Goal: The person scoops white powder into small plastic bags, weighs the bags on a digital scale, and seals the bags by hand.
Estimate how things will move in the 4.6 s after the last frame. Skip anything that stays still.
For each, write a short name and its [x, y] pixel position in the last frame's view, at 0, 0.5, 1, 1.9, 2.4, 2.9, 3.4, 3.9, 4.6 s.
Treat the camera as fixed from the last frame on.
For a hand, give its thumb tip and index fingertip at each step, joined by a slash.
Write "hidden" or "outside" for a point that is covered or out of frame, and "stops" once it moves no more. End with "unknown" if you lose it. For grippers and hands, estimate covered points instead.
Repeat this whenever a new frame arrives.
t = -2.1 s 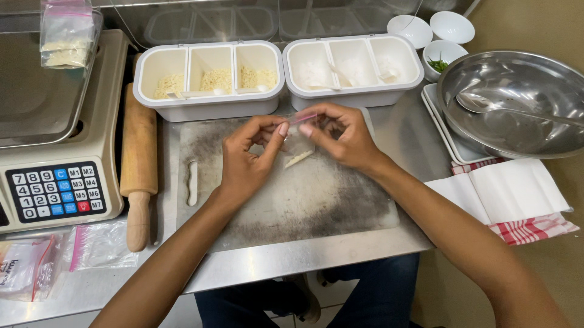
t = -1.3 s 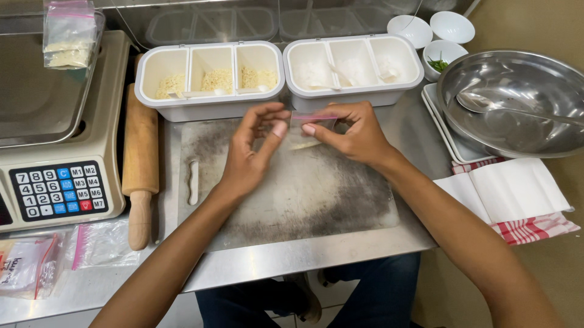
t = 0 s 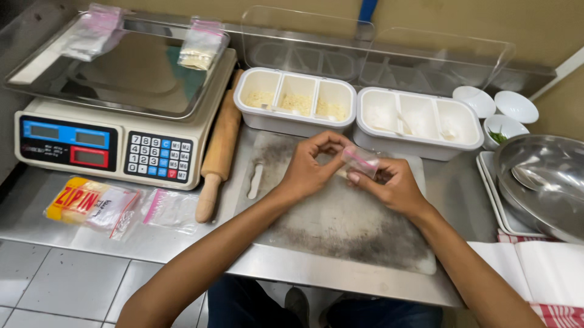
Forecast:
small zip bag of pale yellow granules: [358, 164] [252, 90] [210, 47] [210, 47] [211, 49] [208, 52] [210, 53] [207, 50] [203, 48]
left hand: [352, 150]/[353, 143] [232, 60]/[235, 57] [186, 41]/[187, 37] [200, 50]/[199, 48] [197, 46]/[191, 40] [186, 49]/[176, 40] [192, 45]/[187, 44] [185, 78]/[194, 69] [198, 77]/[195, 68]
right hand: [350, 177]/[349, 172] [345, 190]/[340, 183] stops

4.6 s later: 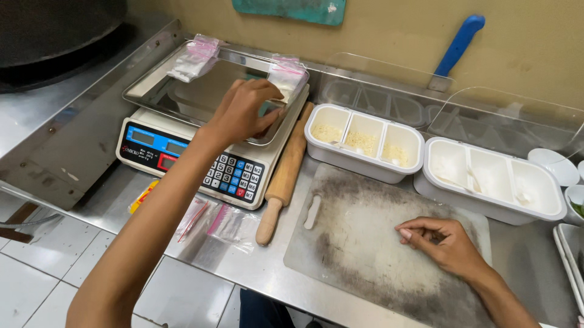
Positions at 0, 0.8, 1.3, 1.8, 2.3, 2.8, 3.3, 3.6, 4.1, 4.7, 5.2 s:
small clear zip bag with pink seal: hidden hidden hidden [213, 228] [213, 228] [212, 227] [212, 228] [217, 228] [274, 204] [439, 202] [442, 198]
left hand: [282, 110]/[280, 101] [348, 252]/[345, 244] [219, 251]/[190, 222] [211, 249]/[196, 222] [214, 247]/[196, 221] [214, 246]/[196, 227] [211, 248]/[223, 236] [208, 250]/[226, 236] [243, 248]/[239, 227] [435, 191]/[429, 181] [435, 186]/[430, 179]
right hand: [406, 235]/[397, 230] [403, 236]/[401, 237] [391, 243]/[383, 241] [232, 250]/[226, 240] [224, 242]/[222, 239] [231, 232]/[231, 229] [233, 221]/[234, 221] [234, 219]/[229, 218] [287, 201]/[281, 197] [436, 209]/[435, 202] [419, 215]/[420, 217]

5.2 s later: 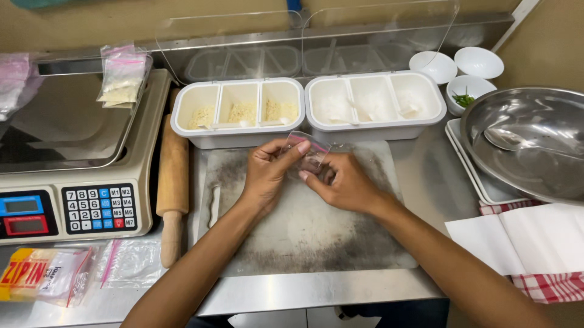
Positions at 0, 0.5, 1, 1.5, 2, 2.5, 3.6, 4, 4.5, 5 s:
small clear zip bag with pink seal: [312, 155] [310, 158] [312, 161] [306, 156] [306, 151] [304, 154] [311, 164] [309, 159] [311, 160] [308, 182]
left hand: [308, 143]/[303, 137] [308, 152]/[306, 150] [310, 153]/[308, 159] [315, 159]/[303, 161] [308, 153]/[311, 147] [301, 152]/[307, 147] [309, 169]/[308, 171] [308, 167]/[307, 170] [311, 169]/[307, 171] [309, 164]/[314, 158]
right hand: [306, 177]/[309, 178] [327, 143]/[320, 146] [321, 155]/[319, 152] [312, 160]/[315, 154] [310, 161]/[313, 157] [311, 161]/[309, 159] [319, 163]/[320, 167] [316, 160]/[312, 157] [318, 167]/[310, 159] [306, 168]/[305, 178]

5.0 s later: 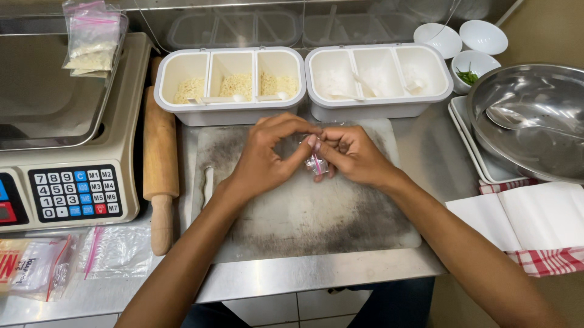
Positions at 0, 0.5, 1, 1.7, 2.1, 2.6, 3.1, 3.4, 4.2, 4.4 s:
small clear zip bag with pink seal: [316, 159] [304, 170] [311, 173] [325, 143] [323, 147] [322, 148] [322, 146] [327, 151] [332, 151] [332, 150]
left hand: [314, 140]/[321, 133] [319, 149]/[317, 133] [320, 153]/[320, 127] [311, 131]/[311, 126] [325, 155]/[325, 146] [325, 149]/[320, 127] [312, 131]/[313, 114] [333, 173]/[337, 127] [336, 167]/[336, 130] [335, 168]/[335, 128]
right hand: [310, 144]/[308, 155] [312, 169]/[305, 165] [314, 189]/[308, 181] [338, 157]/[336, 153] [336, 159]/[334, 156] [339, 160]/[336, 159] [338, 163]/[334, 161] [337, 164]/[334, 161] [331, 147]/[332, 153] [330, 148]/[332, 154]

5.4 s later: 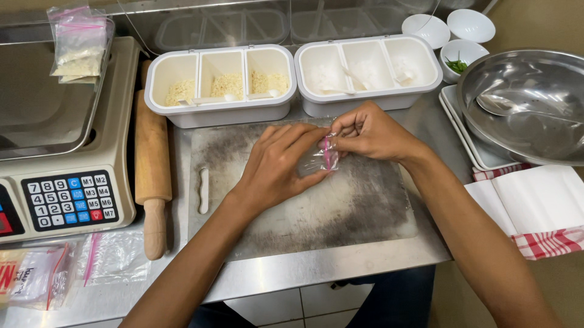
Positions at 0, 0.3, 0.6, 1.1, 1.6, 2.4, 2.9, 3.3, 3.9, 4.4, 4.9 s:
small clear zip bag with pink seal: [319, 153] [320, 153] [316, 152] [315, 153] [313, 150] [319, 142] [340, 137] [389, 136] [375, 130] [372, 109] [391, 116]
left hand: [329, 171]/[329, 132] [334, 162]/[328, 134] [332, 161]/[327, 131] [332, 168]/[328, 125] [333, 171]/[328, 126] [333, 160]/[327, 120] [361, 143]/[343, 118] [408, 146]/[402, 111] [383, 138]/[387, 75] [388, 122]/[380, 87] [415, 124]/[406, 88]
right hand: [326, 145]/[326, 146] [327, 151]/[322, 147] [322, 147]/[320, 144] [324, 141]/[324, 144] [323, 137]/[321, 146] [328, 150]/[319, 135] [404, 77]/[395, 68] [405, 84]/[405, 76] [382, 123]/[384, 113] [389, 108]/[388, 98] [451, 67]/[437, 60]

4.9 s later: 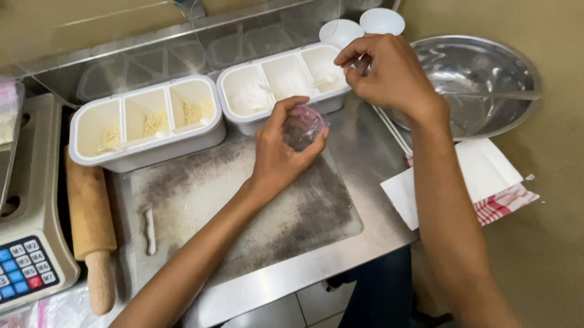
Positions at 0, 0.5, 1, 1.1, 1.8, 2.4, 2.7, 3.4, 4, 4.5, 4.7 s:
small clear zip bag with pink seal: [302, 128] [322, 124] [318, 124] [316, 123] [315, 121] [306, 115] stops
small white plastic spoon: [324, 82] [328, 71] [331, 60] [329, 61] [343, 55] [337, 51] [328, 57] [319, 72] [312, 83] [307, 93] [314, 84]
left hand: [326, 131]/[308, 100] [343, 132]/[326, 105] [338, 129]/[322, 105] [337, 129]/[318, 106] [335, 127]/[316, 105] [326, 117]/[308, 99] [323, 115]/[303, 98] stops
right hand: [351, 71]/[338, 66] [317, 81]/[311, 76] [333, 52]/[334, 54] [330, 54]/[332, 58] [355, 35]/[356, 40] [358, 25]/[357, 34] [345, 27]/[344, 36] [326, 41]/[328, 48] [317, 62]/[315, 60] [310, 78]/[310, 78] [324, 63]/[321, 61]

